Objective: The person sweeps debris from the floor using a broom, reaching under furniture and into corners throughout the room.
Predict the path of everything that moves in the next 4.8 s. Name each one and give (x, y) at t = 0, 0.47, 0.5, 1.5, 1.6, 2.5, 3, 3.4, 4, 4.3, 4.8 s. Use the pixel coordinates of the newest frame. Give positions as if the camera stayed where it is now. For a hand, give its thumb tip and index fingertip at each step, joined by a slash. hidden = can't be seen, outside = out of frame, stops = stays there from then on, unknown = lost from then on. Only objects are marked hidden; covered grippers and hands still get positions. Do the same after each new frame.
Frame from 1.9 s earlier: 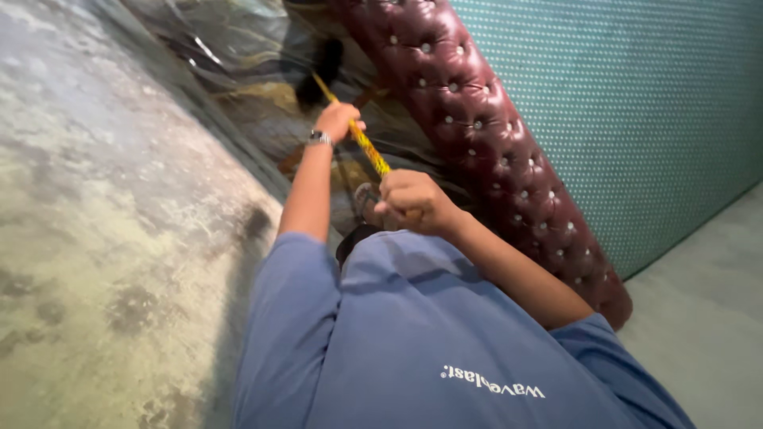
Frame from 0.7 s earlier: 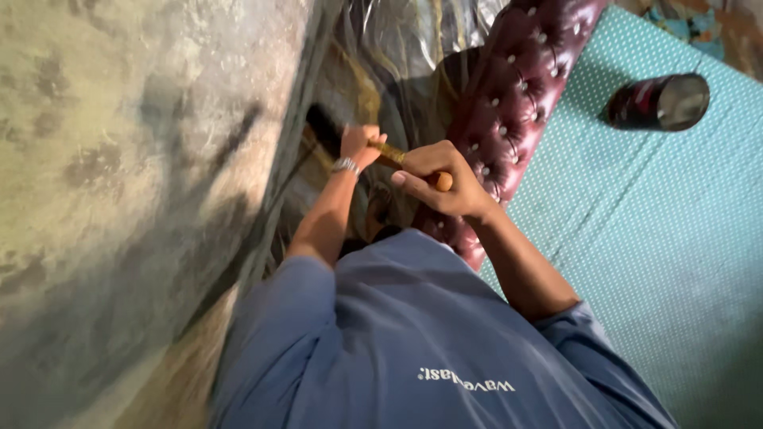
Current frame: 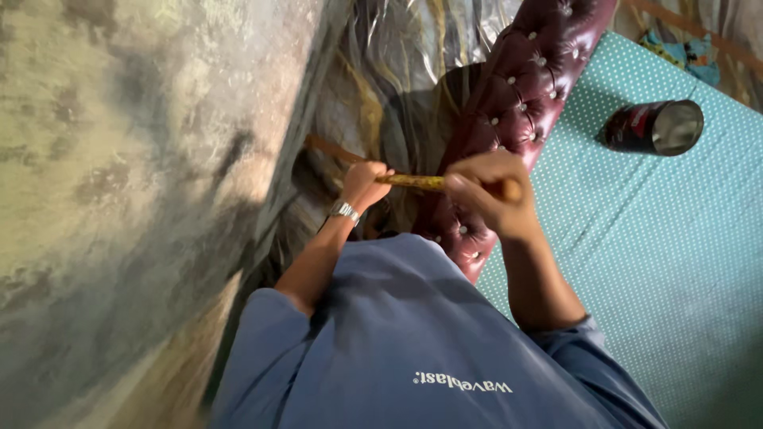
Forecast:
broom with yellow patterned handle and black head: (384, 180) (370, 110) (370, 107) (385, 78) (392, 60) (400, 90) (453, 107) (440, 151) (481, 105) (466, 160) (439, 153)
left hand: (396, 170)/(381, 181) (383, 109)/(370, 116) (383, 103)/(372, 110) (409, 90)/(397, 94) (416, 80)/(404, 79) (410, 107)/(401, 104) (458, 133)/(446, 131) (441, 169)/(436, 168) (469, 123)/(474, 110) (449, 170)/(463, 156) (434, 175)/(429, 166)
right hand: (451, 181)/(466, 203) (360, 144)/(387, 157) (356, 140)/(383, 152) (348, 99)/(373, 121) (338, 99)/(360, 115) (374, 111)/(396, 136) (466, 150)/(467, 181) (449, 133)/(454, 160) (523, 178)/(507, 210) (549, 215)/(519, 242) (483, 104)/(477, 140)

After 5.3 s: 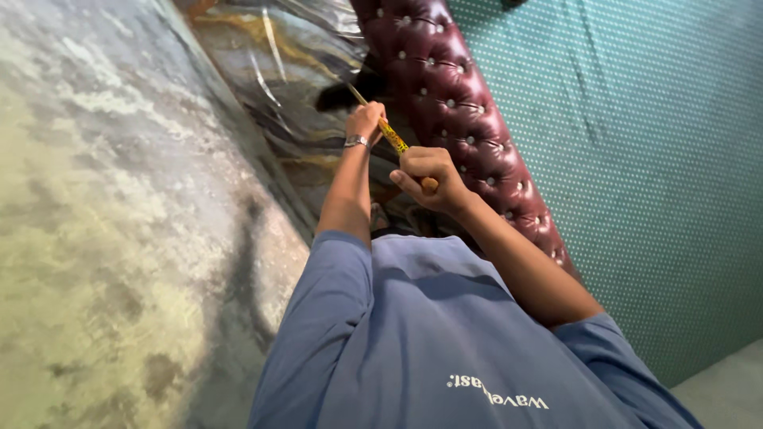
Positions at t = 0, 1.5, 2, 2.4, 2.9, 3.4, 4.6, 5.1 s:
broom with yellow patterned handle and black head: (383, 124) (398, 122) (347, 162) (314, 125) (304, 135) (261, 37) outside outside
left hand: (386, 118)/(383, 118) (413, 120)/(402, 125) (365, 155)/(358, 161) (335, 112)/(328, 116) (324, 137)/(325, 148) (285, 52)/(282, 66) outside/(225, 12) (263, 24)/(259, 37)
right hand: (393, 173)/(416, 182) (422, 168)/(452, 182) (327, 215)/(353, 214) (317, 193)/(343, 188) (270, 70)/(306, 78) (257, 21)/(281, 6) outside outside

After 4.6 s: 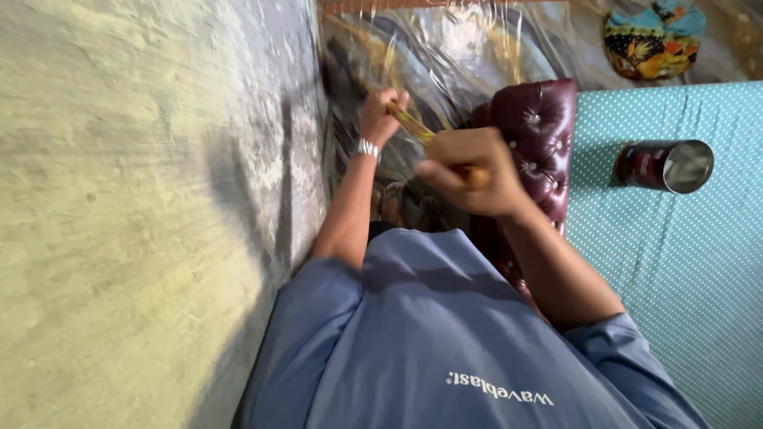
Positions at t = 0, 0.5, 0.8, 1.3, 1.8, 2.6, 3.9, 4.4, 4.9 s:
broom with yellow patterned handle and black head: (393, 111) (401, 130) (425, 107) (455, 166) (485, 126) (486, 131) (503, 95) outside outside
left hand: (408, 94)/(394, 107) (417, 123)/(405, 128) (441, 100)/(424, 103) (461, 170)/(448, 161) (483, 132)/(469, 128) (474, 143)/(470, 132) (498, 102)/(477, 107) outside outside
right hand: (421, 163)/(447, 173) (407, 163)/(429, 170) (441, 187)/(476, 191) (484, 179)/(504, 190) (532, 194)/(550, 223) (487, 194)/(525, 217) (645, 149)/(627, 160) outside outside

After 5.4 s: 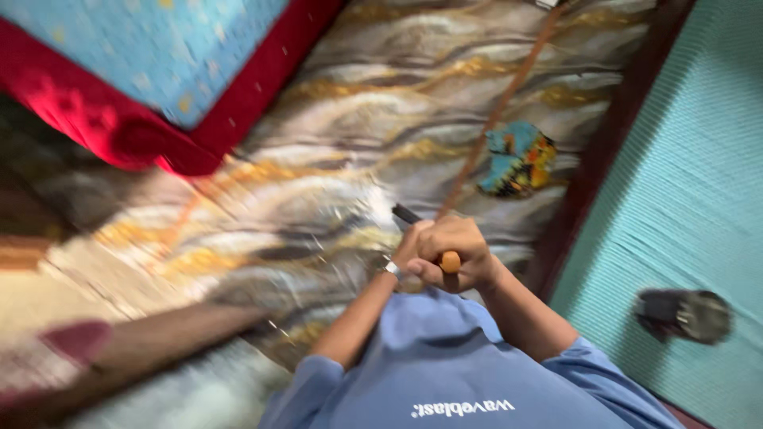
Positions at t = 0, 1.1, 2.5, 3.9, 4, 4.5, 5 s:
broom with yellow patterned handle and black head: (420, 229) outside outside outside outside outside outside
left hand: (439, 238)/(438, 231) outside outside outside outside outside outside
right hand: (413, 261)/(435, 265) outside outside outside outside outside outside

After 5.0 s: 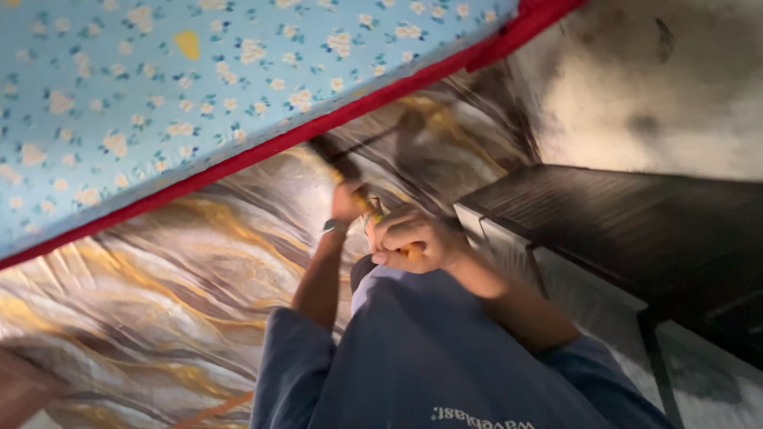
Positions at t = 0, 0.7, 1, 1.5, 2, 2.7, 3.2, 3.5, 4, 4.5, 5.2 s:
broom with yellow patterned handle and black head: (360, 200) (500, 194) (409, 196) (358, 223) (464, 192) (391, 219) (555, 197) (535, 200) (520, 222) (455, 261) (444, 335)
left hand: (369, 188)/(366, 182) (517, 193)/(514, 174) (427, 185)/(423, 180) (367, 208)/(361, 208) (483, 185)/(479, 175) (409, 214)/(403, 203) (552, 187)/(559, 175) (531, 197)/(531, 188) (522, 211)/(522, 205) (461, 243)/(461, 232) (457, 289)/(455, 282)
right hand: (375, 257)/(403, 249) (507, 288)/(527, 295) (397, 284)/(429, 277) (428, 286)/(445, 286) (424, 283)/(463, 279) (500, 280)/(501, 289) (534, 270)/(571, 272) (510, 260)/(544, 265) (478, 309)/(508, 313) (473, 370)/(509, 366) outside

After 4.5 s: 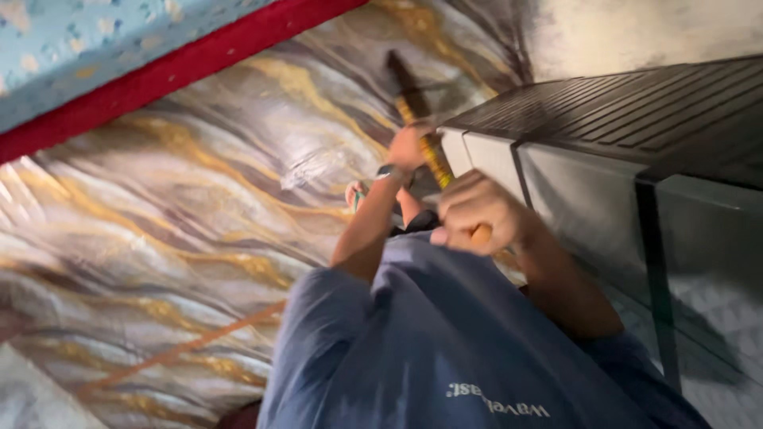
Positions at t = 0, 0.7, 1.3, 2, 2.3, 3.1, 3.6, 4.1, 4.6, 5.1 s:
broom with yellow patterned handle and black head: (422, 141) (404, 215) (296, 254) (490, 185) (500, 157) (482, 144) (367, 225) (428, 221) (290, 260) (365, 216)
left hand: (435, 143)/(435, 131) (427, 187)/(425, 178) (326, 226)/(322, 221) (501, 170)/(504, 155) (508, 153)/(511, 136) (491, 137)/(489, 128) (381, 205)/(380, 199) (445, 186)/(442, 179) (316, 232)/(310, 229) (385, 198)/(383, 184)
right hand: (430, 229)/(474, 222) (485, 367)/(509, 356) (322, 346)/(340, 337) (470, 317)/(514, 324) (453, 238)/(485, 242) (452, 193)/(482, 204) (388, 302)/(409, 305) (430, 374)/(478, 378) (336, 325)/(352, 324) (469, 328)/(473, 321)

